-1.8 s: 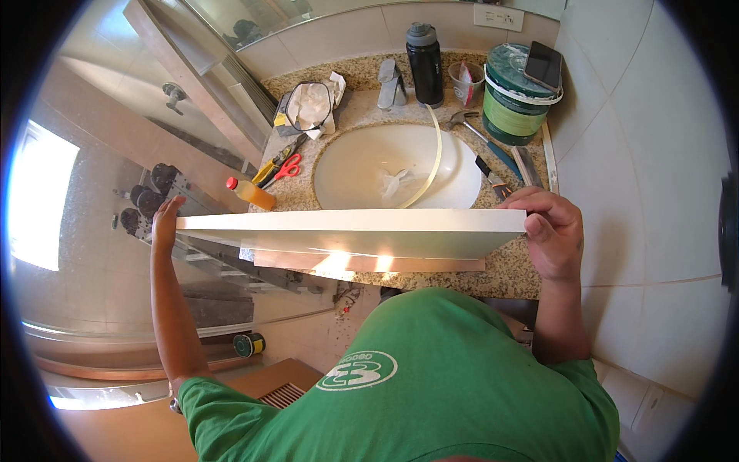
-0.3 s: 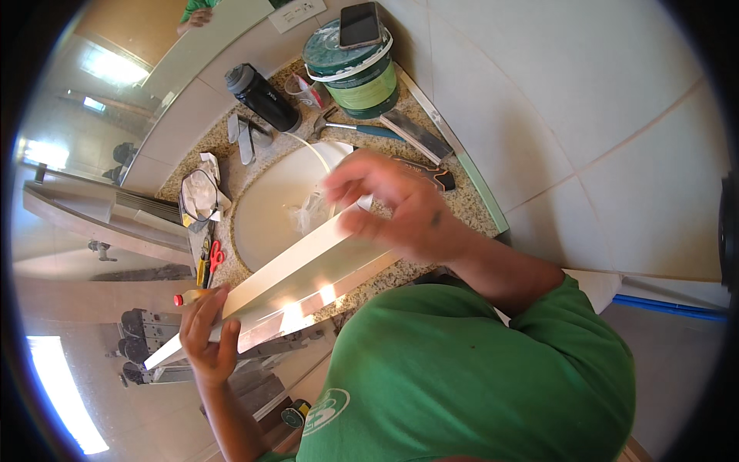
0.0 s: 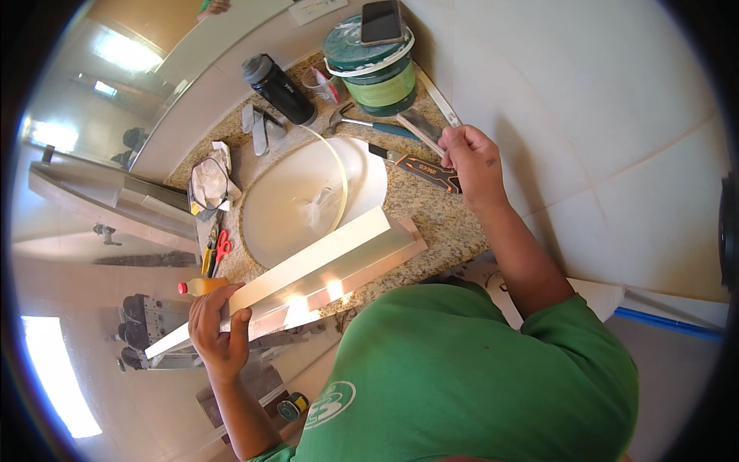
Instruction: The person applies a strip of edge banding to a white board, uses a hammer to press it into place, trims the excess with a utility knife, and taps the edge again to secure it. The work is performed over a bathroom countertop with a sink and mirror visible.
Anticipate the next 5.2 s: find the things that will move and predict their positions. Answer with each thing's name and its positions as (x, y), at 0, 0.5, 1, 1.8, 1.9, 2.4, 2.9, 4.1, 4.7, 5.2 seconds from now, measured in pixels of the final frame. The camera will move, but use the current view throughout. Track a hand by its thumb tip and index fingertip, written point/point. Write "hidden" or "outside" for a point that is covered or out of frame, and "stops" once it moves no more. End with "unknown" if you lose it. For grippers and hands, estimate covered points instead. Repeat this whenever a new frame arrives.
white rectangular board: (294, 277) (297, 275) (271, 307) (265, 309) (267, 305) (241, 321) (238, 330) (221, 323) (216, 321) (214, 326)
claw hammer with blue handle: (369, 125) (369, 125) (371, 121) (274, 85) (249, 77) (141, 259) (176, 335) (150, 346) (155, 351) (165, 353)
left hand: (250, 305)/(232, 292) (254, 300)/(237, 288) (262, 293)/(244, 280) (250, 281)/(235, 278) (223, 283)/(221, 290) (246, 282)/(232, 295) (269, 280)/(242, 277) (278, 277)/(253, 268) (278, 274)/(253, 266) (270, 281)/(247, 279)
right hand: (447, 127)/(441, 146) (383, 130)/(387, 129) (381, 123)/(387, 113) (293, 75)/(313, 80) (271, 63)/(297, 68) (148, 226)/(180, 209) (181, 312)/(185, 279) (149, 348)/(149, 324) (153, 352)/(160, 325) (163, 344)/(175, 310)

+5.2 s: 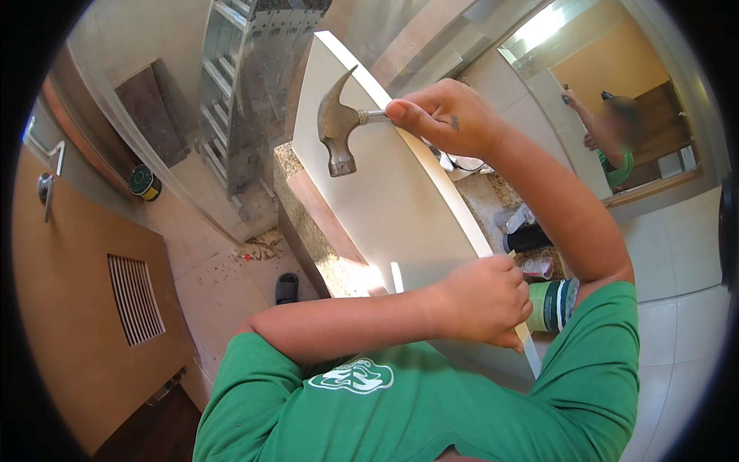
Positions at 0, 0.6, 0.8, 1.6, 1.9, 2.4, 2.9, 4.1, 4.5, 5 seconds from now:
white rectangular board: (398, 208) (423, 248) (426, 263) (427, 269) (425, 268) (419, 262) (419, 261) (421, 269) (412, 275) (448, 299)
claw hammer with blue handle: (381, 117) (440, 183) (433, 187) (453, 226) (477, 270) (503, 348) (442, 234) (530, 176) (578, 259) (498, 324)
left hand: (515, 342)/(502, 307) (512, 339)/(505, 301) (476, 351)/(475, 333) (398, 74)/(363, 82) (394, 75)/(357, 83) (394, 78)/(364, 83) (393, 78)/(367, 83) (391, 81)/(367, 83) (366, 76)/(348, 71) (476, 210)/(438, 189)
right hand: (390, 111)/(417, 137) (455, 188)/(470, 202) (452, 192)/(462, 202) (476, 236)/(464, 235) (498, 278)/(508, 277) (513, 343)/(541, 330) (465, 240)/(474, 239) (552, 191)/(545, 211) (574, 271)/(572, 280) (490, 332)/(488, 331)

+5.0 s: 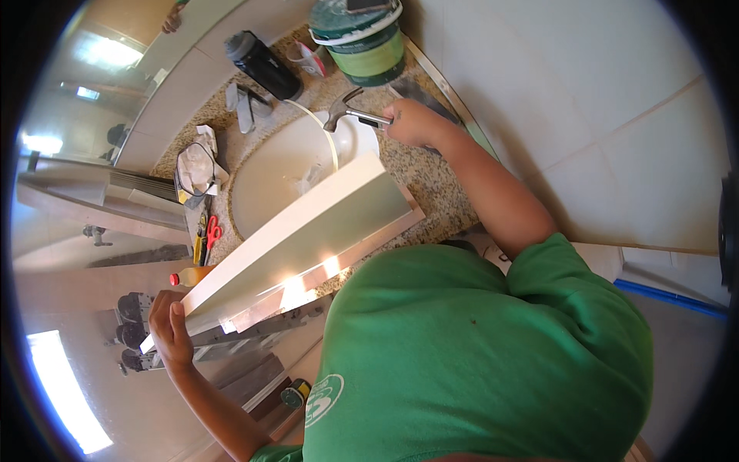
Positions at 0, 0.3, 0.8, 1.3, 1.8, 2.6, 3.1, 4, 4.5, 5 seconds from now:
white rectangular board: (289, 245) (309, 231) (307, 224) (302, 220) (283, 244) (292, 267) (279, 269) (288, 278) (321, 300) (269, 262)
claw hammer with blue handle: (375, 118) (397, 141) (406, 149) (419, 142) (420, 145) (422, 135) stops
left hand: (174, 299)/(182, 303) (218, 267)/(213, 257) (226, 258)/(215, 243) (228, 252)/(213, 236) (248, 270)/(219, 250) (190, 363)/(188, 356) (190, 337)/(193, 320) (204, 331)/(219, 324) (232, 353)/(247, 351) (187, 337)/(200, 328)
right hand: (384, 130)/(386, 130) (408, 150)/(404, 145) (418, 162)/(418, 154) (431, 158)/(429, 146) (431, 167)/(425, 145) (405, 214)/(398, 184) (436, 190)/(431, 178) (448, 169)/(453, 169) (452, 201)/(456, 198) (426, 149)/(422, 141)

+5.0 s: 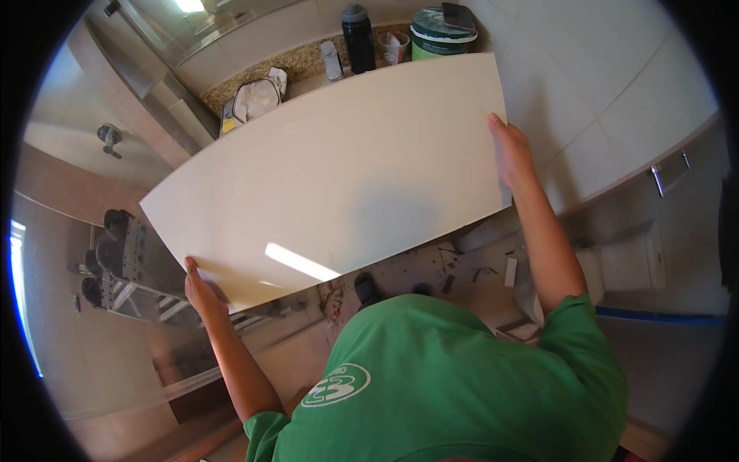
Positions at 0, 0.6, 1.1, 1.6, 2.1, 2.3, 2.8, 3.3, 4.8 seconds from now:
white rectangular board: (341, 173) (348, 156) (341, 160) (382, 147) (386, 145) (386, 144) (382, 147) (375, 159) (314, 187)
claw hammer with blue handle: (467, 130) (467, 130) (467, 130) (467, 130) (467, 130) (476, 149) (505, 88) (531, 91) (483, 114)
left hand: (186, 257)/(200, 258) (182, 240)/(193, 228) (204, 251)/(183, 255) (322, 114)/(305, 119) (321, 125)/(302, 125) (323, 126)/(301, 127) (329, 127)/(297, 135) (307, 146)/(290, 142) (264, 186)/(236, 191)
right hand: (494, 115)/(483, 117) (500, 94)/(482, 90) (491, 101)/(478, 97) (495, 102)/(483, 112) (474, 154)/(482, 146) (471, 153)/(472, 147) (504, 111)/(513, 110) (532, 93)/(532, 112) (476, 127)/(484, 145)

